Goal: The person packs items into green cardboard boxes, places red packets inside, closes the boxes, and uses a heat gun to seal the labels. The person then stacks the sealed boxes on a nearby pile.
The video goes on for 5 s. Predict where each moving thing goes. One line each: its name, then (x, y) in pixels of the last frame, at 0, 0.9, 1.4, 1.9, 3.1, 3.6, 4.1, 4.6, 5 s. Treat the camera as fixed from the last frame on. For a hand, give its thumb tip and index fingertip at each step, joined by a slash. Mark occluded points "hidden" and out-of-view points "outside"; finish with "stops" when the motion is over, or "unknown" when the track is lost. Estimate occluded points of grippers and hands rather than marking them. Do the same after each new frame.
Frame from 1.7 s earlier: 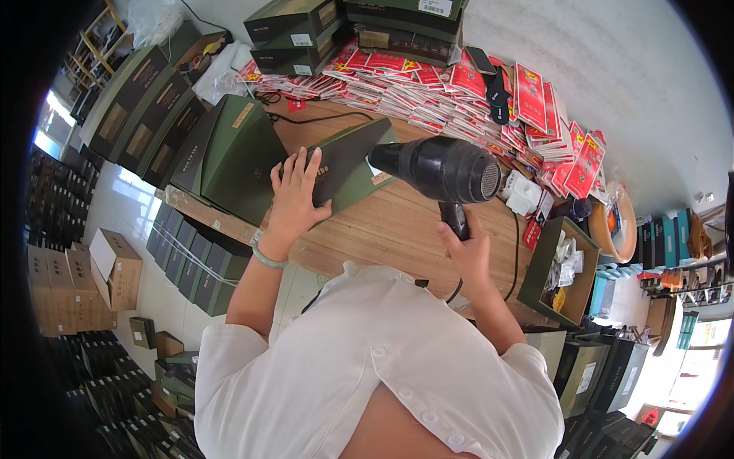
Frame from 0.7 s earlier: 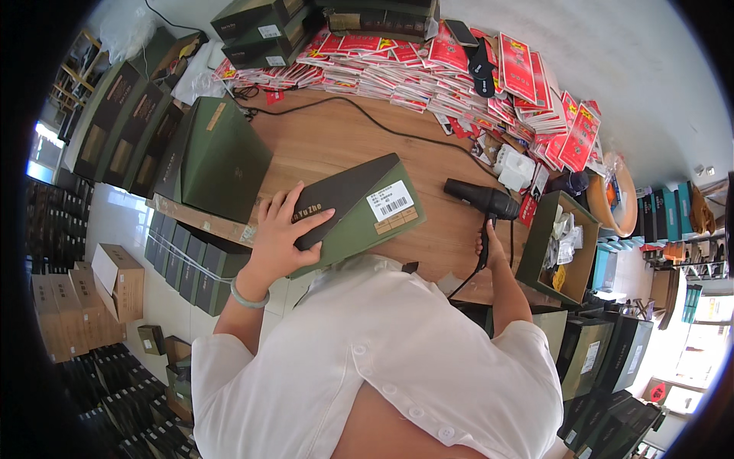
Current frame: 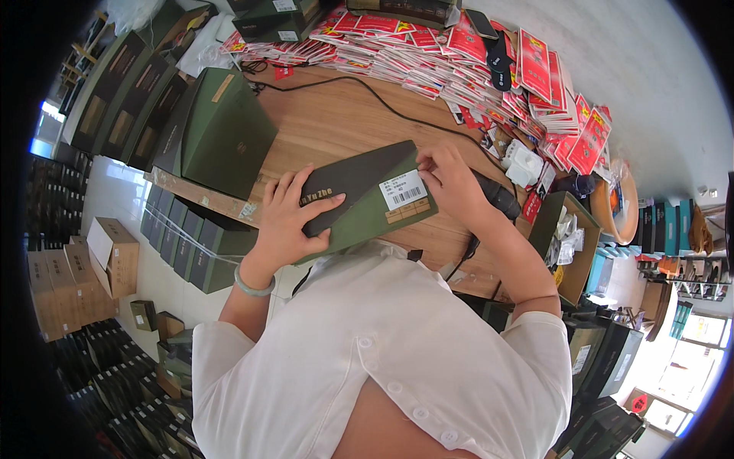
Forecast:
green shoebox with shipping label: (358, 200) (356, 202) (355, 203) (356, 204) (401, 146) stops
white barcode sticker: (403, 189) (403, 191) (401, 193) (407, 206) (449, 159) (326, 151) (264, 178) (249, 170) (241, 162)
green and black shoebox: (216, 134) (216, 134) (216, 134) (216, 134) (216, 134) (225, 147) (234, 170) (234, 166) (233, 160)
left hand: (321, 232)/(338, 200) (321, 235)/(339, 201) (321, 235)/(339, 202) (322, 236)/(340, 203) (237, 123)/(200, 89) (218, 179)/(205, 118) (228, 211)/(231, 157) (240, 213)/(254, 177) (242, 209)/(256, 178)
right hand: (428, 172)/(425, 159) (423, 176)/(422, 165) (420, 180)/(421, 175) (439, 192)/(437, 191) (450, 170)/(476, 159) (339, 159)/(367, 135) (282, 184)/(298, 164) (279, 176)/(286, 158) (269, 157)/(279, 146)

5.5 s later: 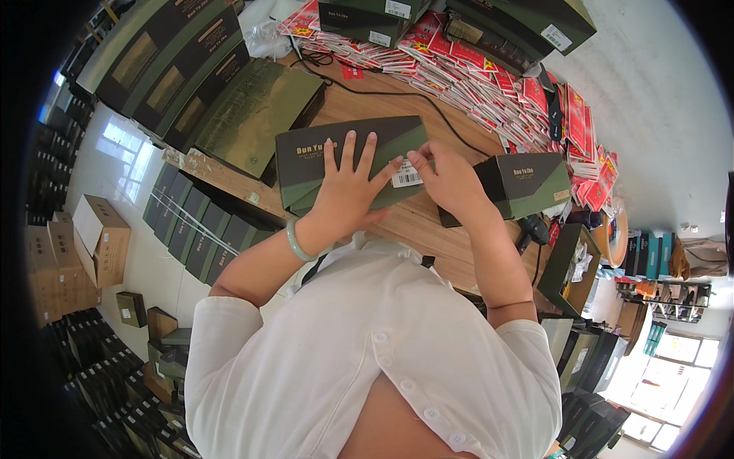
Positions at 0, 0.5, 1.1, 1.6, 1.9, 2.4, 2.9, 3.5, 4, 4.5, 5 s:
white barcode sticker: (406, 173) (403, 174) (403, 174) (403, 174) (403, 174) (408, 190) (420, 266) hidden hidden hidden (288, 256)
green and black shoebox: (352, 163) (354, 161) (355, 161) (354, 161) (352, 161) (354, 174) (365, 226) (360, 240) (343, 218) (303, 211) (287, 190)
left hand: (384, 213)/(403, 164) (387, 214)/(400, 190) (373, 201)/(354, 205) (371, 202)/(354, 205) (371, 202)/(354, 206) (370, 221)/(361, 223) (297, 243)/(310, 235) (306, 264)/(323, 260) (293, 209)/(309, 205) (270, 183)/(293, 187) (239, 149)/(273, 147)
right hand: (411, 156)/(423, 162) (424, 162)/(460, 129) (411, 188)/(443, 159) (377, 134)/(418, 100) (393, 130)/(437, 101) (430, 138)/(431, 125) (464, 200)/(418, 206) (430, 235)/(403, 241) (407, 236)/(389, 225) (346, 231)/(365, 214) (325, 244)/(358, 217)

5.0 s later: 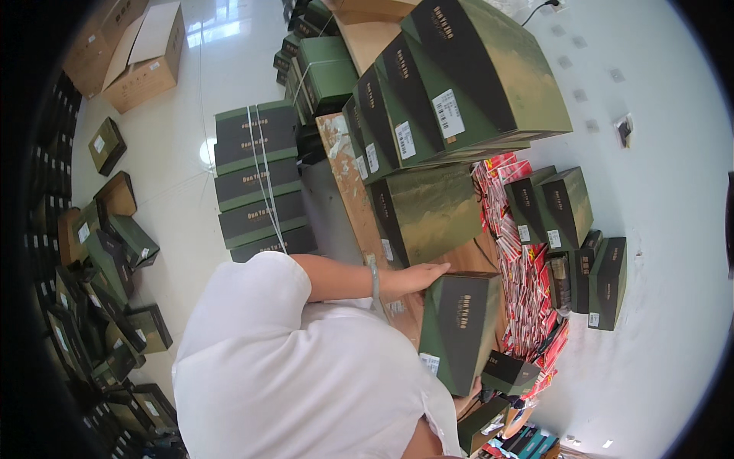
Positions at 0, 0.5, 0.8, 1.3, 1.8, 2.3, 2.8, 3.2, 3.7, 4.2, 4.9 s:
green shoebox with shipping label: (509, 374) (509, 374) (509, 374) (509, 374) (509, 374) (509, 374) (483, 385) (457, 390) (448, 336) (282, 309) hidden
white barcode sticker: (429, 364) (519, 355) (572, 305) (583, 169) (522, 93) (432, 26) hidden hidden hidden hidden hidden
green and black shoebox: (461, 328) (584, 315) (634, 266) (586, 104) (545, 56) (544, 49) stops
left hand: (448, 265)/(453, 274) (410, 291)/(411, 296) (370, 278)/(373, 279) (356, 271)/(361, 273) (359, 273)/(361, 273) (360, 290)/(361, 289) (445, 368)/(436, 368) (439, 390)/(426, 385) (439, 373)/(419, 345) (259, 357)/(278, 333) unknown
right hand: (475, 381)/(482, 369) (560, 377)/(561, 351) (615, 332)/(610, 299) (637, 167)/(612, 154) (617, 109)/(561, 111) (532, 344)/(548, 345) (478, 411)/(484, 410) (464, 424)/(448, 424) (455, 390)/(448, 372) (395, 354)/(389, 334) (329, 312)/(337, 294)

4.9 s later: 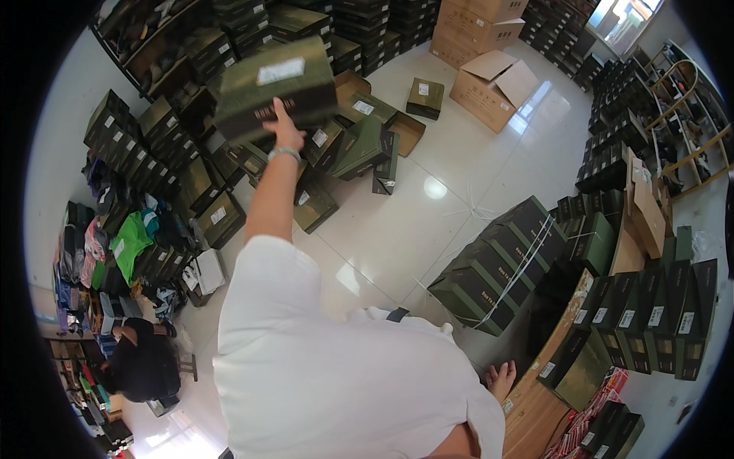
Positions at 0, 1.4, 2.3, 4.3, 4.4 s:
empty green and black shoebox: (473, 295) (473, 295) (467, 308) outside outside
white plastic strap: (518, 270) (518, 270) (518, 270) outside outside
left hand: (281, 101)/(271, 123) (410, 311)/(412, 296) (446, 309)/(470, 292) (475, 458)/outside (476, 453)/outside
right hand: (506, 364)/(511, 361) (470, 423)/(477, 426) (398, 423)/(400, 431) outside outside

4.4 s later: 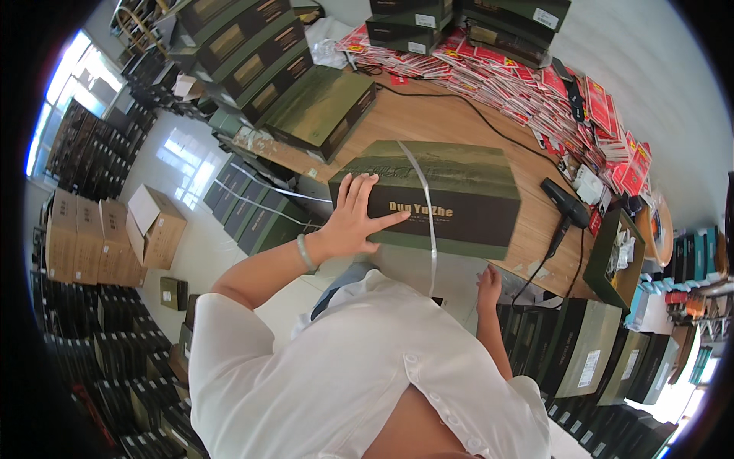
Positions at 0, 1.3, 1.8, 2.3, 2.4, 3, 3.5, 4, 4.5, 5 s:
empty green and black shoebox: (427, 200) (451, 176) (451, 176) (451, 176) (451, 176) (438, 181) (439, 156) (443, 153) (433, 160) (394, 152)
white plastic strap: (424, 186) (407, 187) (389, 198) (297, 222) (288, 214) (264, 204) stops
left hand: (376, 244)/(405, 215) (382, 215)/(393, 200) (362, 256)/(361, 245) (319, 245)/(318, 245) (334, 217)/(333, 215) (375, 171)/(383, 180) (365, 156)/(373, 164) (382, 169)/(380, 162) (363, 173)/(359, 169) (329, 162)/(327, 160)
right hand: (483, 273)/(486, 269) (355, 253)/(347, 254) (363, 270)/(358, 271) (478, 236)/(483, 233) (509, 230)/(510, 230) (480, 243)/(470, 244) (500, 199)/(489, 197) (484, 126)/(500, 128) (463, 149)/(477, 146) (526, 288)/(528, 305)

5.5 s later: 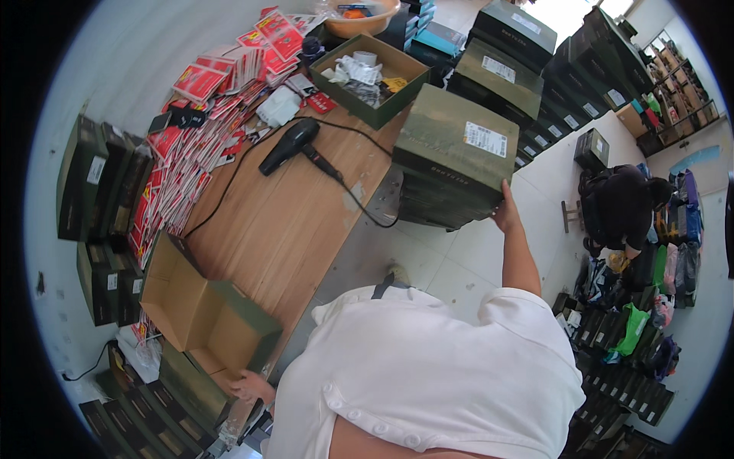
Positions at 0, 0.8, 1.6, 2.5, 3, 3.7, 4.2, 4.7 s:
empty green and black shoebox: (218, 321) (187, 315) stops
green shoebox with shipping label: (459, 143) (447, 188) (282, 232) (225, 261) (245, 232) (265, 208) (261, 200) (240, 194)
left hand: (239, 371)/(226, 381) (347, 196)/(359, 204) (223, 213)/(248, 205) (166, 258)/(178, 245) (239, 288)/(249, 276) (255, 271)/(269, 268) (231, 264)/(246, 257) (174, 229)/(173, 227)
right hand: (506, 183)/(501, 185) (482, 253)/(480, 242) (395, 265)/(387, 213) (281, 168)/(247, 154) (331, 210)/(296, 171) (316, 179)/(325, 178) (313, 132)/(317, 152) (284, 184)/(278, 173)

